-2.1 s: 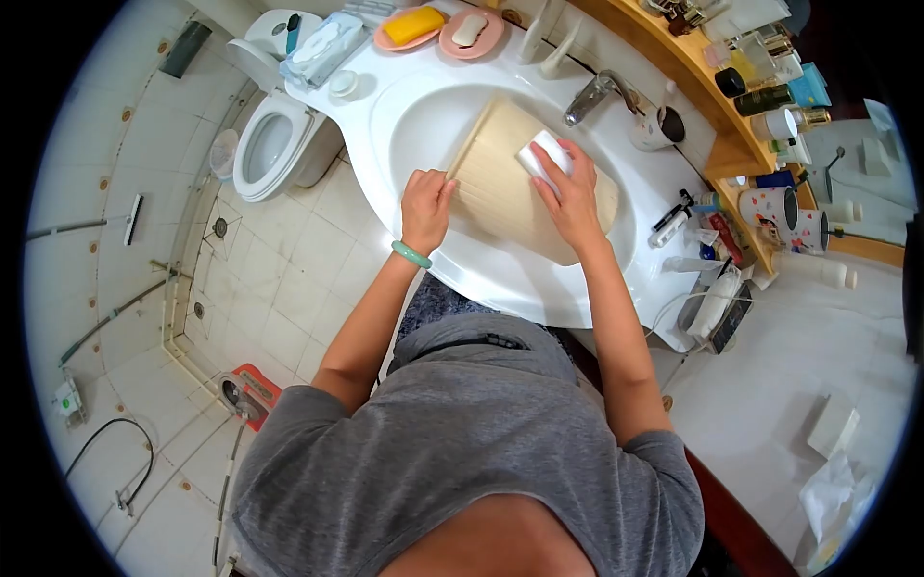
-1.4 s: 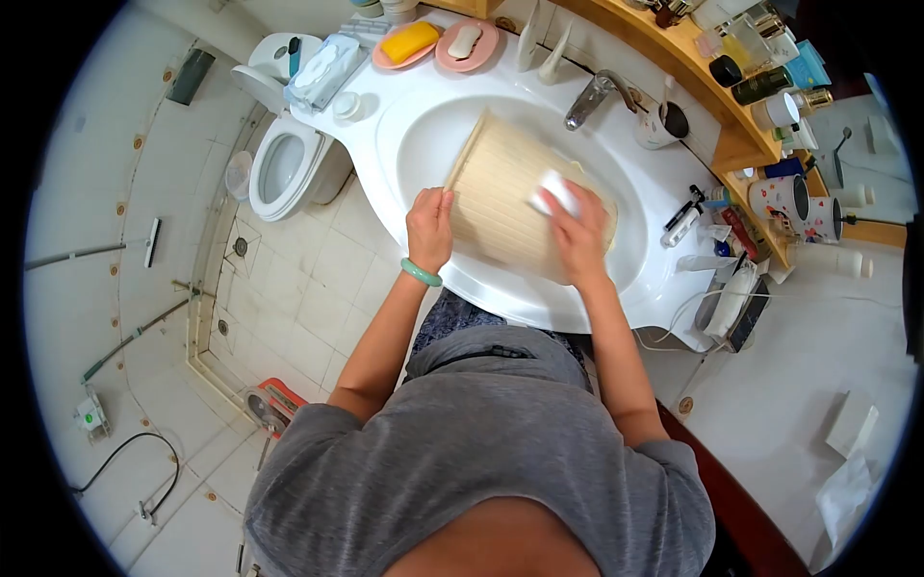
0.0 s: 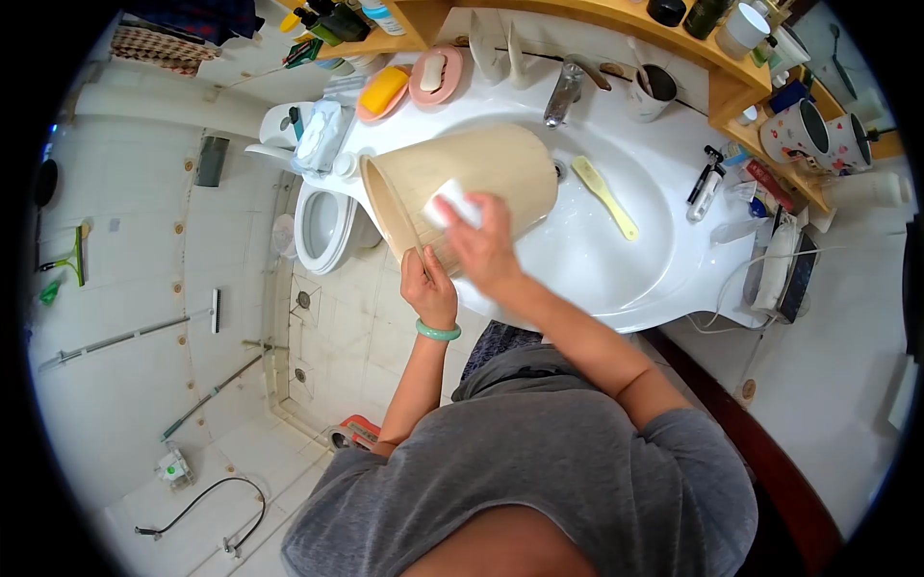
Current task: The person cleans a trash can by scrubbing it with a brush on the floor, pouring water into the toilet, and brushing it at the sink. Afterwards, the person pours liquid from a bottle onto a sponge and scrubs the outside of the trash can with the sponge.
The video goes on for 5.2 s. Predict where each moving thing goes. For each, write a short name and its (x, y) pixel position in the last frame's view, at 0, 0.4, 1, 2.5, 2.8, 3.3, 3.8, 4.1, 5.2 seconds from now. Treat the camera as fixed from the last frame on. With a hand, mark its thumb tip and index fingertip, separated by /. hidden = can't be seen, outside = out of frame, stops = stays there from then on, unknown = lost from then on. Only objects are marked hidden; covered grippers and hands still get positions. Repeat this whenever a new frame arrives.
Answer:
beige plastic trash can: (461, 188) (458, 198) (452, 206) (465, 207) (463, 206) (462, 206) (465, 205) (461, 209) (475, 205)
white sponge: (452, 205) (485, 189) (542, 176) (474, 198) (476, 194) (462, 193) (433, 204) (482, 200) (429, 191)
left hand: (428, 248)/(432, 260) (432, 258)/(435, 268) (437, 263)/(440, 269) stops
right hand: (460, 223)/(452, 197) (482, 211)/(480, 183) (529, 194)/(532, 173) (475, 218)/(466, 194) (475, 215)/(464, 193) (463, 221)/(450, 192) (441, 230)/(428, 202) (474, 227)/(464, 197) (427, 222)/(415, 188)

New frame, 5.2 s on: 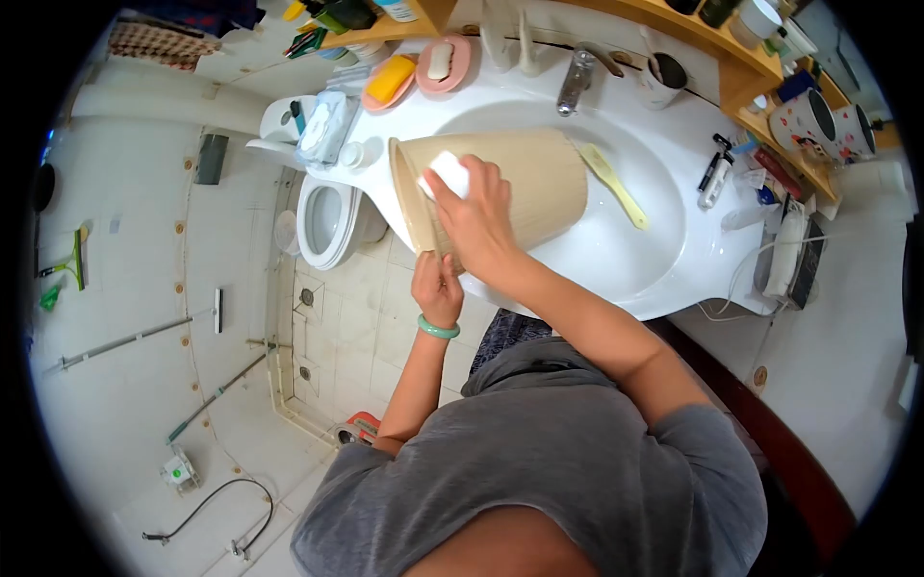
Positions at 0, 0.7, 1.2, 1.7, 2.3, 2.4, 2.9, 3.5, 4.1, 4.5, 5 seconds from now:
beige plastic trash can: (491, 192) (483, 198) (481, 199) (474, 198) (470, 199) stops
white sponge: (445, 176) (559, 163) (564, 159) (526, 171) (526, 170) (535, 164) (544, 149) (557, 139) (554, 142) (551, 150) (554, 158)
left hand: (447, 255)/(448, 256) (450, 260)/(453, 265) (452, 261)/(455, 267) (451, 269)/(453, 273) (452, 275)/(455, 275) (450, 274)/(453, 275) (451, 275)/(455, 277) (448, 280)/(450, 275) (442, 285)/(443, 277) (444, 284)/(445, 277) (450, 284)/(451, 279)
right hand: (443, 208)/(431, 173) (544, 185)/(537, 161) (549, 178)/(551, 157) (524, 193)/(517, 173) (533, 187)/(528, 169) (528, 187)/(520, 169) (547, 171)/(543, 154) (555, 154)/(552, 141) (548, 158)/(549, 144) (547, 162)/(553, 155) (548, 177)/(549, 156)

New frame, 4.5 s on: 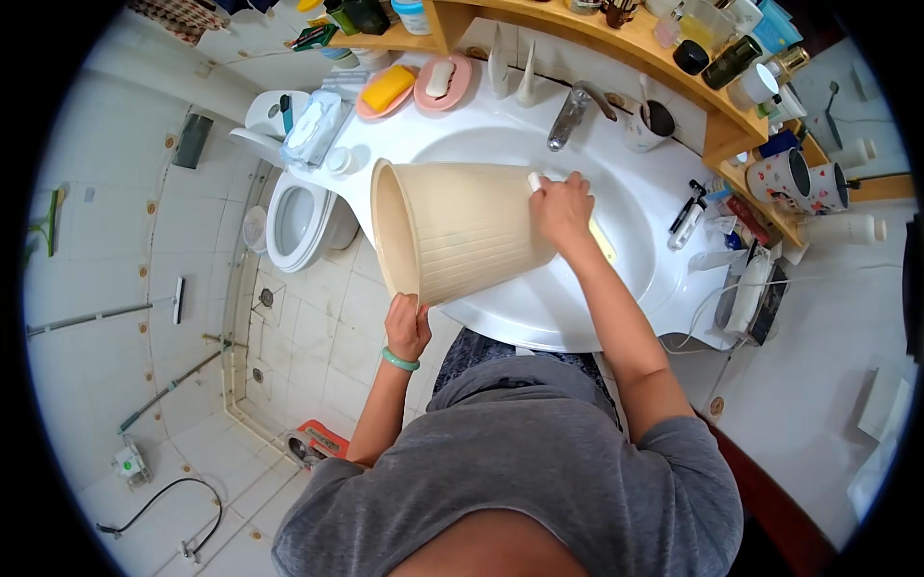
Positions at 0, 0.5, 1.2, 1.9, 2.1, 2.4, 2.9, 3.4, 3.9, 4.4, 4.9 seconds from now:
beige plastic trash can: (462, 229) (457, 228) (457, 223) (467, 212) (467, 204) (466, 201) (469, 200) (473, 205) (471, 215) (473, 215) (467, 209)
white sponge: (537, 182) (540, 190) (514, 190) (452, 187) (445, 168) (456, 241) (447, 232) (442, 224) (513, 201) (524, 199) (484, 201)
left hand: (420, 302)/(422, 295) (427, 302)/(429, 297) (436, 258)/(432, 275) (432, 259)/(431, 257) (435, 262)/(431, 253) (435, 260)/(435, 255) (422, 252)/(424, 252) (424, 254)/(425, 247) (423, 254)/(425, 250) (427, 262)/(427, 269) (433, 263)/(435, 263)
right hand: (532, 193)/(538, 187) (531, 208)/(534, 187) (506, 210)/(511, 182) (448, 214)/(441, 182) (439, 198)/(434, 166) (449, 266)/(440, 236) (449, 259)/(432, 233) (451, 250)/(432, 231) (502, 224)/(502, 196) (511, 218)/(516, 187) (487, 224)/(489, 197)

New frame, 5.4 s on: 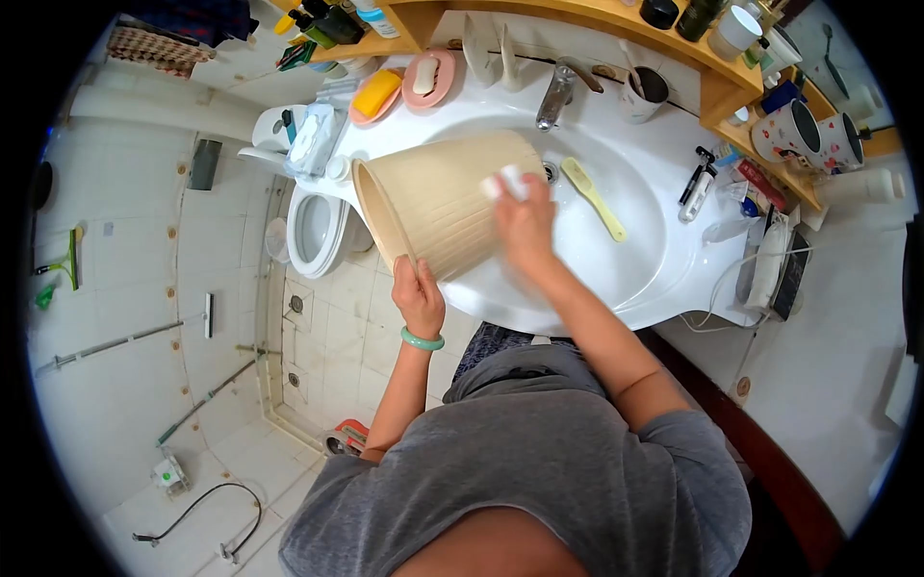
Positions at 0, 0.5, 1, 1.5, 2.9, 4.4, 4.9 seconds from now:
beige plastic trash can: (449, 201) (442, 199) (448, 190) (460, 203) (458, 208) (479, 216) (472, 210)
white sponge: (505, 183) (528, 170) (448, 215) (491, 207) (470, 222) (407, 161) (413, 161)
left hand: (420, 259)/(425, 261) (418, 242)/(420, 259) (415, 235)/(421, 251) (417, 232)/(422, 254) (427, 253)/(422, 255) (413, 251)/(412, 261) (411, 248)/(413, 255)
right hand: (496, 207)/(494, 179) (518, 187)/(523, 163) (459, 232)/(455, 201) (495, 225)/(480, 201) (469, 248)/(462, 217) (408, 186)/(399, 163) (419, 187)/(406, 161)

